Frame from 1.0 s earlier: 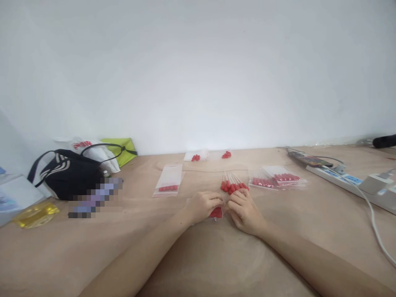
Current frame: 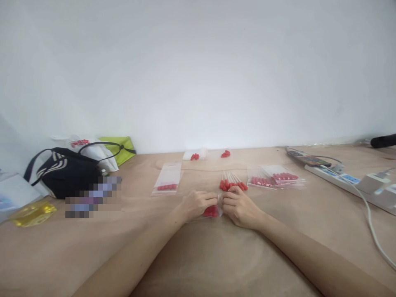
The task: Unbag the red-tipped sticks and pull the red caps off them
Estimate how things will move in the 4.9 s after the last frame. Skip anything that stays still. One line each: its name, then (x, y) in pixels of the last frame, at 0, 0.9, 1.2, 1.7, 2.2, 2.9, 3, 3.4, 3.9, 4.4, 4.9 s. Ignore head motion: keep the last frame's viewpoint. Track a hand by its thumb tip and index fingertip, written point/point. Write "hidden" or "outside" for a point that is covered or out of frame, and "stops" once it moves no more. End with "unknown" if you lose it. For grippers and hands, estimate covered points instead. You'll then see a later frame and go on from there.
small bunch of red-tipped sticks: hidden hidden hidden (218, 204) (225, 198) (217, 183) stops
small bunch of red-tipped sticks: hidden hidden hidden hidden hidden hidden hidden (206, 208) (206, 208) (211, 213) (223, 206)
left hand: (213, 202)/(215, 206) (201, 215)/(206, 200) (202, 214)/(207, 200) (202, 213)/(207, 202) (198, 211)/(203, 201) (195, 219)/(201, 204) (194, 219)/(201, 205) (193, 221)/(200, 205) (196, 216)/(201, 205) (201, 217)/(208, 204) (202, 217)/(206, 202)
right hand: (224, 208)/(225, 214) (218, 219)/(216, 208) (218, 217)/(216, 205) (218, 214)/(218, 209) (230, 195)/(229, 194) (216, 184)/(215, 187) (215, 185)/(215, 188) (215, 190)/(214, 192) (222, 212)/(220, 212) (215, 220)/(217, 212) (221, 216)/(222, 206)

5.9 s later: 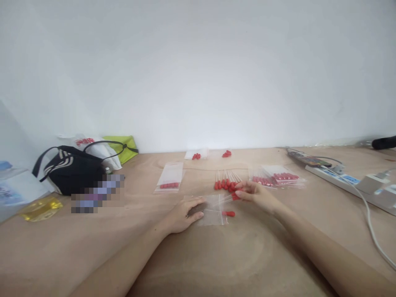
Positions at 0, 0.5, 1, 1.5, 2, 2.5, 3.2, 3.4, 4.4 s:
clear zip bag: (208, 210) (207, 209) (208, 210) (208, 209) (205, 208) (203, 209) (182, 180) (170, 172) (168, 172)
small bunch of red-tipped sticks: (233, 196) (235, 172) (225, 181) (226, 182) hidden hidden hidden hidden hidden
red-tipped stick: (227, 214) (227, 214) (227, 214) (227, 213) (247, 184) (241, 181) hidden hidden hidden
left hand: (203, 214)/(208, 201) (203, 215)/(208, 203) (203, 215)/(208, 205) (202, 215)/(208, 203) (199, 214)/(204, 205) (192, 198)/(190, 197) (173, 179)/(171, 183) (163, 172)/(159, 176) (172, 190)/(176, 190)
right hand: (236, 193)/(235, 191) (237, 173)/(235, 171) (223, 186)/(219, 184) (229, 219)/(231, 210) (255, 184)/(257, 187) (240, 180)/(242, 183) (241, 182)/(243, 185) stops

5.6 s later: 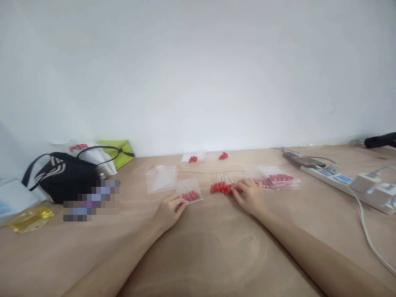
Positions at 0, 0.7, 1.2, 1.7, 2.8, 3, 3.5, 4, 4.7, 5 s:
clear zip bag: (189, 191) (197, 198) (197, 198) (197, 198) (201, 207) (202, 211) (207, 210) stops
bunch of red-tipped sticks: (191, 196) (201, 203) (201, 203) (200, 204) (202, 213) (207, 216) (212, 211) (213, 207) (215, 210) (217, 212)
left hand: (186, 203)/(187, 208) (203, 214)/(199, 218) (204, 216)/(199, 219) (203, 214)/(199, 217) (197, 204)/(201, 201) (199, 221)/(205, 206) (205, 218)/(207, 206) (206, 216)/(207, 207) (208, 217)/(210, 207) (209, 219)/(210, 204)
right hand: (234, 188)/(234, 192) (210, 209)/(208, 210) (212, 208)/(212, 210) (209, 209)/(207, 212) (220, 217)/(219, 221) (221, 208)/(218, 212) (222, 211)/(219, 208) (221, 217)/(214, 203) (219, 216)/(220, 210) (218, 218)/(220, 211)

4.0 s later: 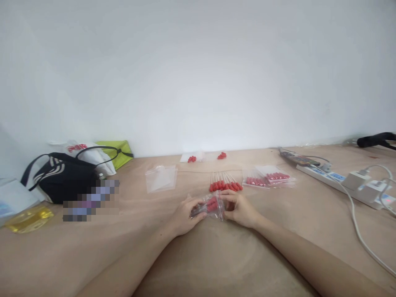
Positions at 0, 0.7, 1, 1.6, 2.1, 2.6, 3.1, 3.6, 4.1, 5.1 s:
bunch of red-tipped sticks: (212, 205) (214, 208) (216, 209) (220, 208) (231, 205) (233, 208) (252, 189) (212, 173) (201, 185) (203, 185)
left hand: (206, 214)/(206, 205) (207, 215)/(209, 205) (208, 217)/(209, 202) (209, 222)/(210, 201) unknown
right hand: (219, 215)/(213, 201) (218, 214)/(219, 208) (217, 215)/(219, 209) (219, 218)/(221, 211) (229, 213)/(229, 206) (234, 220)/(230, 207) (255, 193)/(251, 187) (212, 177)/(209, 172) (206, 189)/(201, 179) (223, 203)/(223, 208)

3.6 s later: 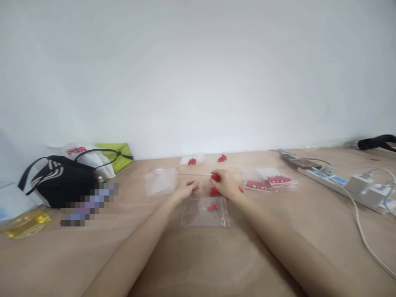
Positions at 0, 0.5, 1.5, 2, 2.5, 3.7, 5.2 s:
clear zip bag: (205, 212) (205, 212) (205, 211) (205, 212) (205, 212) (205, 211) (199, 217)
bunch of red-tipped sticks: (213, 177) (201, 189) (203, 188) stops
red-tipped stick: (211, 208) (211, 208) (211, 208) (211, 208) (211, 208) (211, 208) (218, 182)
left hand: (200, 182)/(200, 185) (206, 182)/(204, 185) (203, 182)/(200, 183) (206, 183)/(203, 190) (207, 182)/(204, 192) (204, 182)/(203, 187) (202, 248)/(208, 224)
right hand: (212, 180)/(210, 175) (207, 193)/(201, 183) (224, 207)/(224, 212) (224, 212)/(224, 212) (225, 213)/(222, 210) (224, 213)/(223, 211) (216, 185)/(215, 184)

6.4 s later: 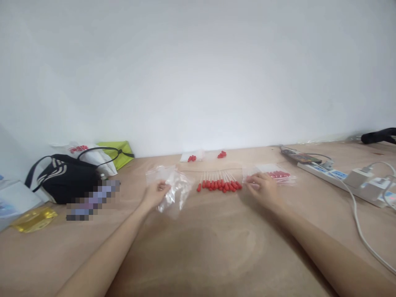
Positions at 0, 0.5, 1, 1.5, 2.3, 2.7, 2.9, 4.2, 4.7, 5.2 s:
clear zip bag: (175, 192) (161, 180) stops
clear zip bag of red-tipped sticks: (275, 173) (272, 174) (277, 170) (210, 215) (212, 217) (206, 219) (205, 220) (202, 216) (203, 219) (205, 217)
left hand: (171, 186)/(167, 187) (156, 175)/(152, 171) (180, 192)/(181, 191) (183, 193)/(184, 189) (206, 219)/(211, 209) (215, 209)/(222, 202) (214, 210)/(223, 204) (212, 205)/(214, 210) (212, 208)/(212, 213) (205, 221)/(208, 204)
right hand: (247, 184)/(246, 185) (264, 180)/(268, 174) (288, 165)/(283, 163) (221, 196)/(217, 202) (221, 213)/(219, 206) (218, 216)/(217, 202) (217, 215)/(218, 200) (219, 211)/(218, 217) (217, 215)/(220, 220) (230, 217)/(221, 219)

